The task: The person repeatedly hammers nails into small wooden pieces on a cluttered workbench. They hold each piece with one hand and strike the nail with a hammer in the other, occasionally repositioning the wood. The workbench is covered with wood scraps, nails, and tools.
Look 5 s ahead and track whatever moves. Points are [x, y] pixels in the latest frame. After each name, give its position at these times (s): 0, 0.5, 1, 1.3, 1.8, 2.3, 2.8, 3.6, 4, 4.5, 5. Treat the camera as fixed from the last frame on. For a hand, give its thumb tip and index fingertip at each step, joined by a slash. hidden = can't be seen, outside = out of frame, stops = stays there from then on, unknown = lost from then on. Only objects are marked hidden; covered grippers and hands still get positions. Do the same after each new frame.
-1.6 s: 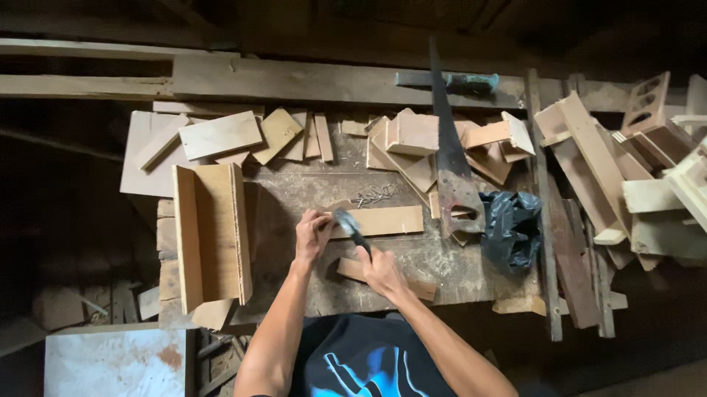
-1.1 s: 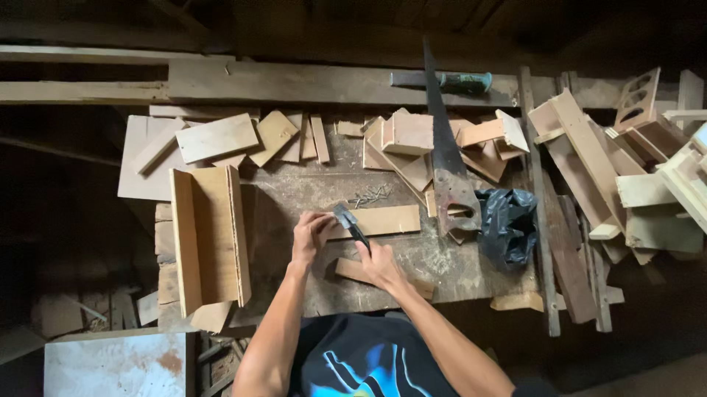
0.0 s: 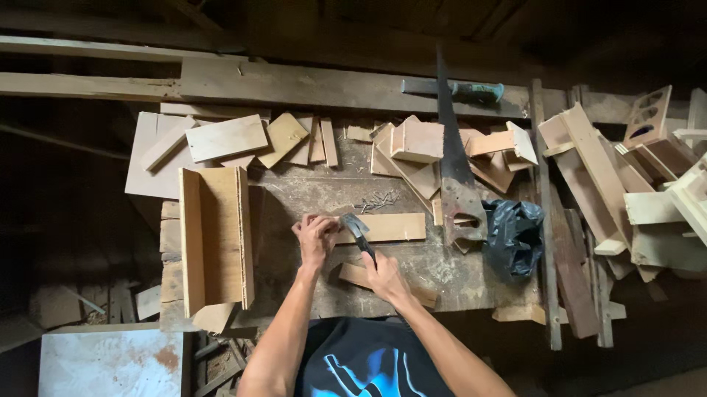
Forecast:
right hand: [364, 254]/[370, 263] [364, 259]/[369, 265] [363, 253]/[368, 264] [365, 252]/[372, 263] [367, 254]/[370, 263] [364, 256]/[369, 265] [360, 252]/[368, 264] [362, 254]/[367, 264] [361, 255]/[365, 261] [363, 255]/[369, 265] [378, 249]/[380, 263]

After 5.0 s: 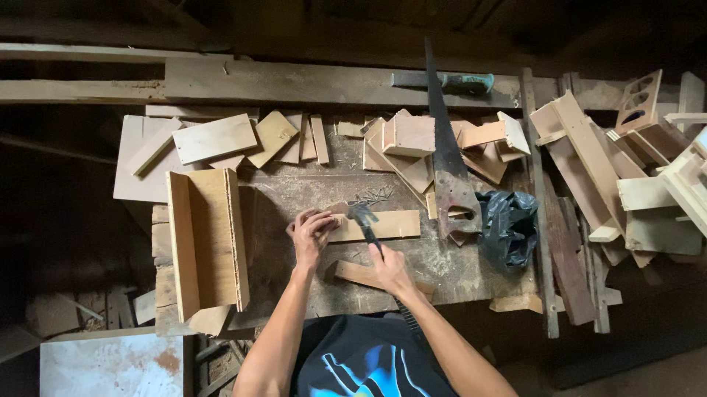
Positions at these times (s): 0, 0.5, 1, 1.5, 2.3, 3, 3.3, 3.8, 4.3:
claw hammer with black handle: [366, 227] [351, 223] [349, 226] [354, 211] [341, 210] [354, 204] [363, 217] [363, 225] [351, 232]
right hand: [372, 245]/[376, 259] [358, 240]/[365, 254] [358, 241]/[366, 255] [362, 228]/[369, 242] [353, 223]/[369, 238] [365, 219]/[379, 238] [374, 235]/[383, 251] [370, 247]/[375, 260] [358, 250]/[363, 260]

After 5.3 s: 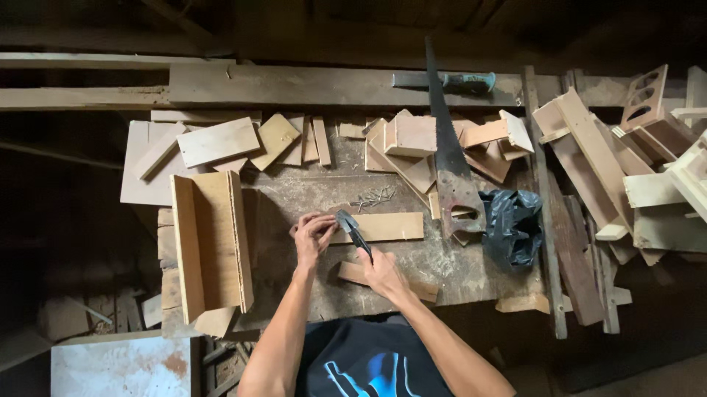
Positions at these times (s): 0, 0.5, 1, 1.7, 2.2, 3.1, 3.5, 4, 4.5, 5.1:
claw hammer with black handle: [352, 232] [353, 231] [359, 233] [357, 229] [356, 231] [358, 231] [349, 232] [363, 232] [354, 230] [372, 222]
left hand: [337, 225]/[334, 222] [337, 227]/[334, 221] [336, 232]/[328, 213] [328, 228]/[332, 213] [328, 227]/[330, 215] [329, 224]/[330, 217] [328, 228]/[322, 208] stops
right hand: [362, 252]/[367, 260] [361, 250]/[367, 257] [366, 249]/[373, 259] [364, 247]/[371, 256] [362, 247]/[367, 256] [362, 248]/[369, 257] [358, 250]/[369, 255] [367, 248]/[369, 252] [362, 245]/[371, 254] [378, 242]/[384, 254]

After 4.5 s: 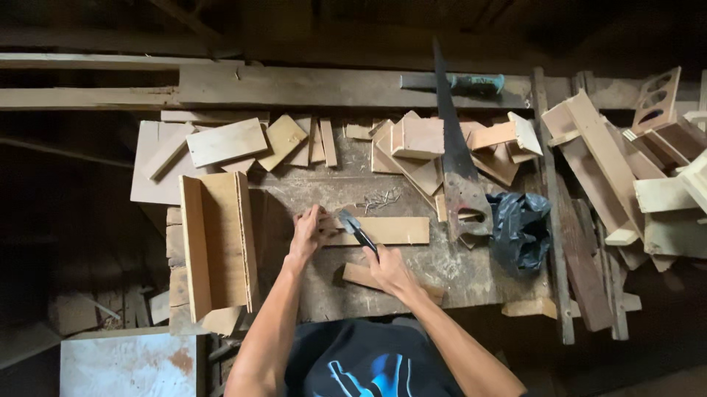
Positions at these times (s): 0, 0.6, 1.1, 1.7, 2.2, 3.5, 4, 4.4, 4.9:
claw hammer with black handle: [357, 232] [375, 224] [378, 233] [383, 233] [383, 233] [360, 232] [358, 237] stops
left hand: [331, 230]/[325, 210] [334, 229]/[328, 211] [343, 220]/[343, 214] [344, 233]/[341, 216] [336, 238]/[335, 213] [325, 220]/[310, 220] [326, 218]/[309, 218] stops
right hand: [365, 247]/[374, 256] [381, 244]/[387, 256] [386, 253]/[391, 267] [391, 254]/[397, 269] [390, 254]/[396, 268] [369, 250]/[373, 254] [366, 255]/[371, 256] [368, 255]/[374, 259] [367, 254]/[371, 264]

